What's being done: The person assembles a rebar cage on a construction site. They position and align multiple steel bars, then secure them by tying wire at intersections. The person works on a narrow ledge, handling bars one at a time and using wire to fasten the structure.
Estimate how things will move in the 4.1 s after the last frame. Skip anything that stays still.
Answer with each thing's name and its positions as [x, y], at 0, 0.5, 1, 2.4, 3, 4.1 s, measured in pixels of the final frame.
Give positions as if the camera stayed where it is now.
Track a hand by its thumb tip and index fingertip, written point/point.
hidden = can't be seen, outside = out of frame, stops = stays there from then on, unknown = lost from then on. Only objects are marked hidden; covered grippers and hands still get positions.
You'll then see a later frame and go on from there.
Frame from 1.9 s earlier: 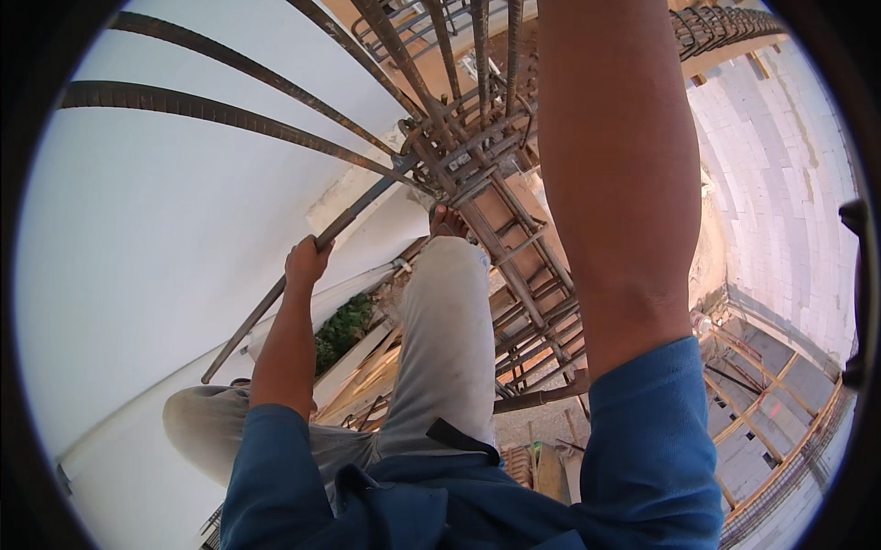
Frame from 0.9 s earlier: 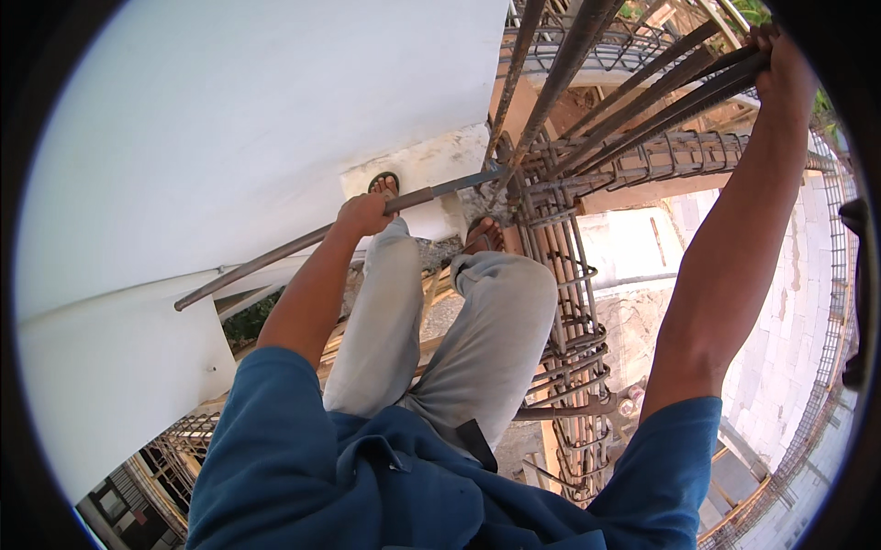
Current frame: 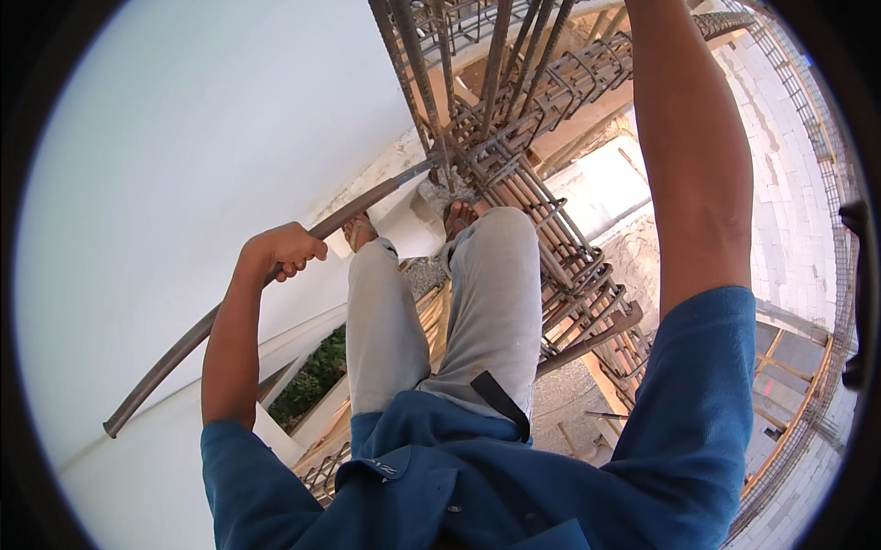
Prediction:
long steel rebar bender with pipe handle: [292, 249] [317, 300] [326, 334] [268, 333] [111, 248] [748, 287]
left hand: [319, 257]/[301, 258] [317, 339]/[300, 343] [334, 367]/[327, 376] [290, 351]/[283, 368] [230, 239]/[217, 277] outside

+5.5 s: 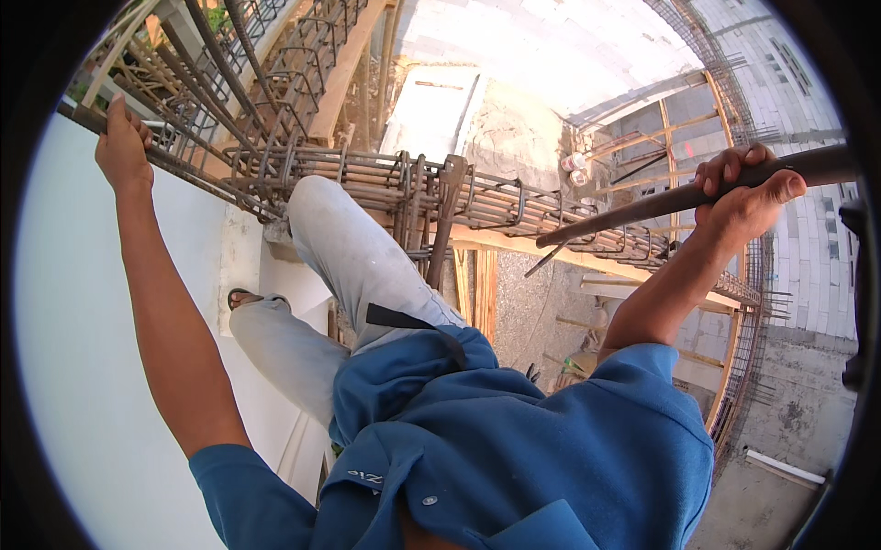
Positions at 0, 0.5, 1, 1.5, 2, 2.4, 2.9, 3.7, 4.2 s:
long steel rebar bender with pipe handle: [736, 181] [671, 158] [638, 198] [616, 189] stops
left hand: [124, 94]/[125, 123] [120, 99]/[122, 129] [112, 101]/[113, 132] [124, 92]/[125, 123] [128, 88]/[140, 109] [132, 86]/[147, 107] [130, 88]/[136, 110] [132, 90]/[138, 126] [121, 93]/[121, 131]
right hand: [806, 192]/[742, 155] [642, 159]/[620, 158] [616, 190]/[600, 191] [636, 174]/[640, 180] [563, 193]/[587, 216] [444, 222]/[455, 222] [446, 227]/[459, 223] [431, 227]/[450, 219] [425, 227]/[446, 218]

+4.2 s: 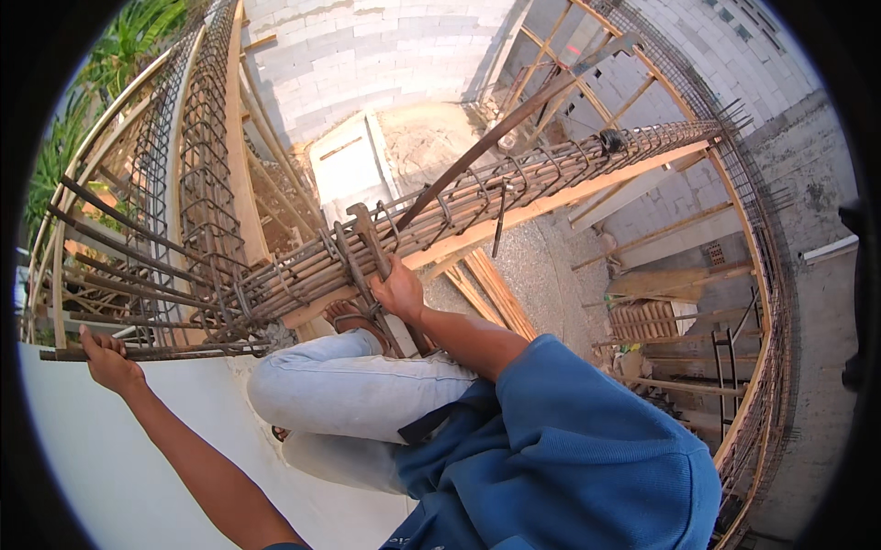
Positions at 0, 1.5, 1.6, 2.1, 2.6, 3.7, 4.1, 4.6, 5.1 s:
left hand: [82, 325]/[100, 352] [92, 311]/[104, 309] [85, 290]/[97, 288] [123, 358]/[130, 359] [124, 372]/[128, 375] [63, 378]/[74, 363] [73, 362]/[84, 359] [79, 371]/[99, 398] [87, 365]/[107, 393]
right hand: [376, 278]/[390, 258] [106, 347]/[103, 326] [106, 348]/[103, 327] [140, 288]/[144, 274] [47, 311]/[60, 318] [57, 386]/[74, 383] [73, 403]/[85, 386] [68, 400]/[82, 383] [73, 394]/[81, 387]

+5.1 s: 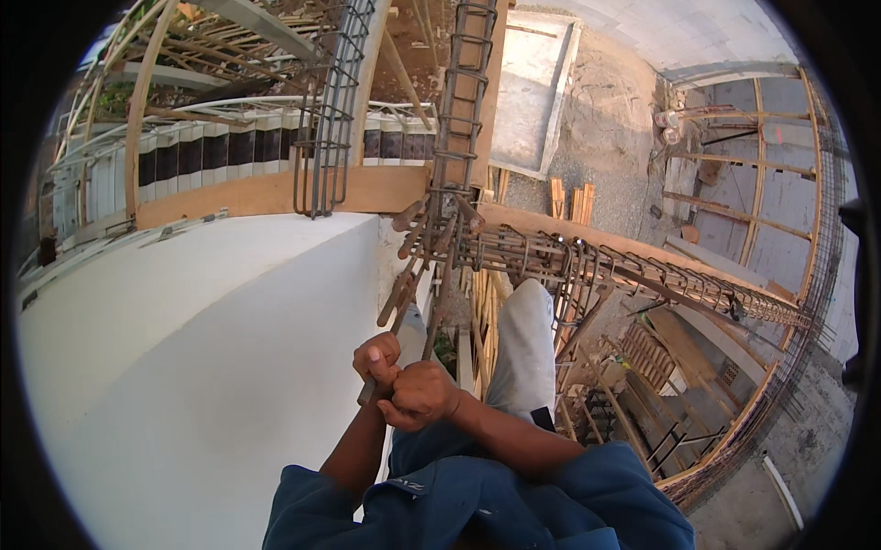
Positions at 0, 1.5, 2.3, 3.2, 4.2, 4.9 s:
left hand: [372, 348]/[383, 365] [404, 282]/[413, 300] [410, 264]/[414, 273] [391, 282]/[390, 290] [435, 301]/[434, 313] [432, 296]/[430, 304]
right hand: [383, 404]/[410, 406] [403, 326]/[401, 331] [401, 310]/[400, 320] [398, 345]/[400, 341] [421, 340]/[414, 344] [429, 329]/[428, 343]

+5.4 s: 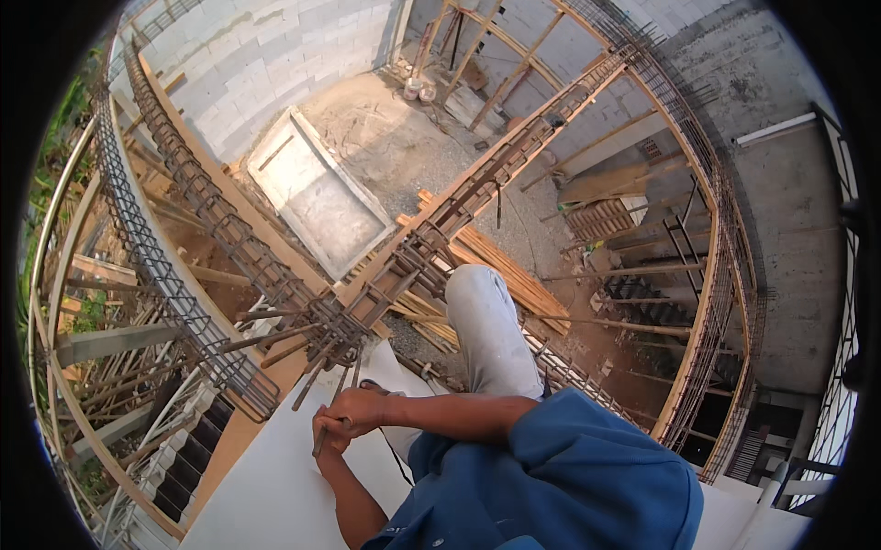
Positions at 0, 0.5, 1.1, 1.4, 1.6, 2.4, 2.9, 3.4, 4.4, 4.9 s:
thin piece of tie wire: hidden hidden hidden hidden hidden hidden hidden [548, 182] [457, 209] [454, 309]
left hand: [323, 406]/[335, 406] [284, 450]/[301, 438] [276, 466]/[285, 464] [268, 461]/[280, 468] [268, 469]/[282, 470] [278, 481]/[289, 477] [303, 447]/[317, 447] [306, 441]/[321, 436] [301, 443]/[321, 435] [297, 443]/[317, 440]
right hand: [329, 423]/[339, 425] [478, 268]/[459, 267] [563, 124]/[569, 120] [562, 121]/[561, 121] [561, 121]/[563, 120] [555, 128]/[561, 124] [558, 134]/[561, 136] [549, 185]/[547, 187] [456, 207]/[454, 211] [458, 303]/[454, 307]

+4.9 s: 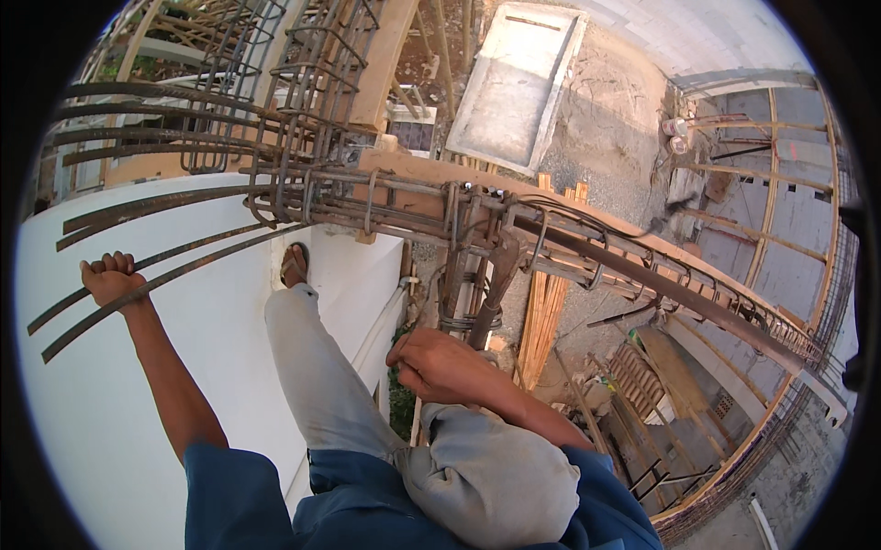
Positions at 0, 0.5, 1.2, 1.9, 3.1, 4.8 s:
long steel rebar bender with pipe handle: [702, 305] [702, 305] [702, 305] [702, 305] [702, 305] [806, 423]
thin piece of tie wire: [392, 360] [378, 322] [336, 164] [422, 140] [578, 186] hidden
left hand: [85, 260]/[102, 278] [181, 289]/[201, 273] [269, 182]/[271, 193] [122, 201]/[147, 228] [126, 213]/[138, 249] [134, 185]/[144, 221]
right hand: [406, 363]/[396, 357] [395, 340]/[386, 329] [333, 204]/[334, 205] [424, 164]/[434, 176] [525, 220]/[573, 249] unknown

